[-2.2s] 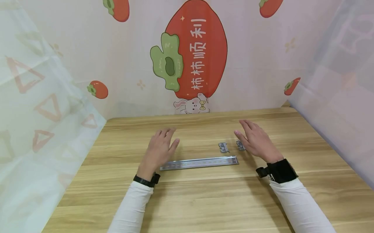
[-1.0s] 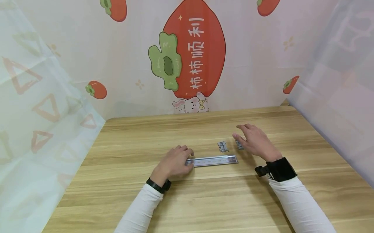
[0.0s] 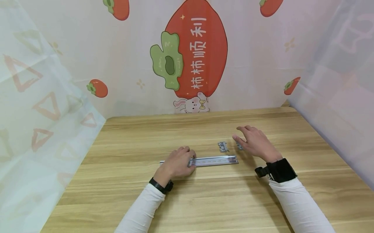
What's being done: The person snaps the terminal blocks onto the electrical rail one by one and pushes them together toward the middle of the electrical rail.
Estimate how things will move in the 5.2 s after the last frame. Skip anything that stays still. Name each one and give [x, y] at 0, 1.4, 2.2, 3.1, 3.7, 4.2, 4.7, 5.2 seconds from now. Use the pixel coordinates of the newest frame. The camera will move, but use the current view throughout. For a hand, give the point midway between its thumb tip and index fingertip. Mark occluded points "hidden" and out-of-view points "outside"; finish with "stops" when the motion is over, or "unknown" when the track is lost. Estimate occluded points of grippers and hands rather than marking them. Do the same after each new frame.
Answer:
right hand: [234, 133] [238, 144] stops

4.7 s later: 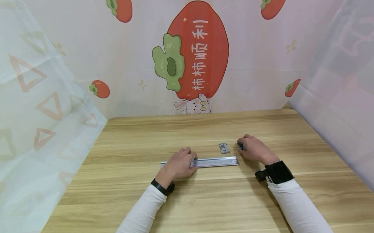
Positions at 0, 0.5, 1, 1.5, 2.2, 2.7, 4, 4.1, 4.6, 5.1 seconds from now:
small gray terminal block: [241, 146] [241, 147] [240, 145] [237, 144] [236, 144] [233, 144] [223, 143] [223, 144] [221, 146] [216, 147]
right hand: [236, 147] [237, 148] [236, 146] [231, 145] [230, 145] [228, 145] [219, 147] [218, 147] [217, 148] [212, 147]

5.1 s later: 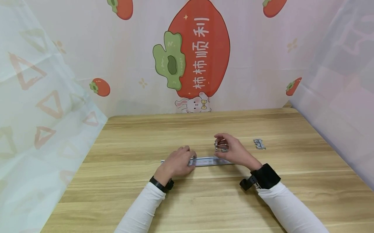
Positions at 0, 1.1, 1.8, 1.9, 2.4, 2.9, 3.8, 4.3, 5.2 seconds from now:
small gray terminal block: [217, 146] [209, 151] [204, 156] [203, 156] [203, 158] stops
right hand: [212, 146] [207, 153] [201, 158] stops

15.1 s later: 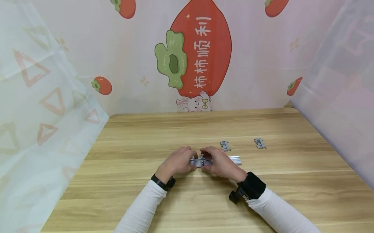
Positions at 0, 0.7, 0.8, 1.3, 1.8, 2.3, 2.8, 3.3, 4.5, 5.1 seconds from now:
right hand: [198, 160] [200, 158] [200, 158] [201, 159] [204, 162] [214, 156] [229, 144] [241, 140] [246, 143] [249, 143]

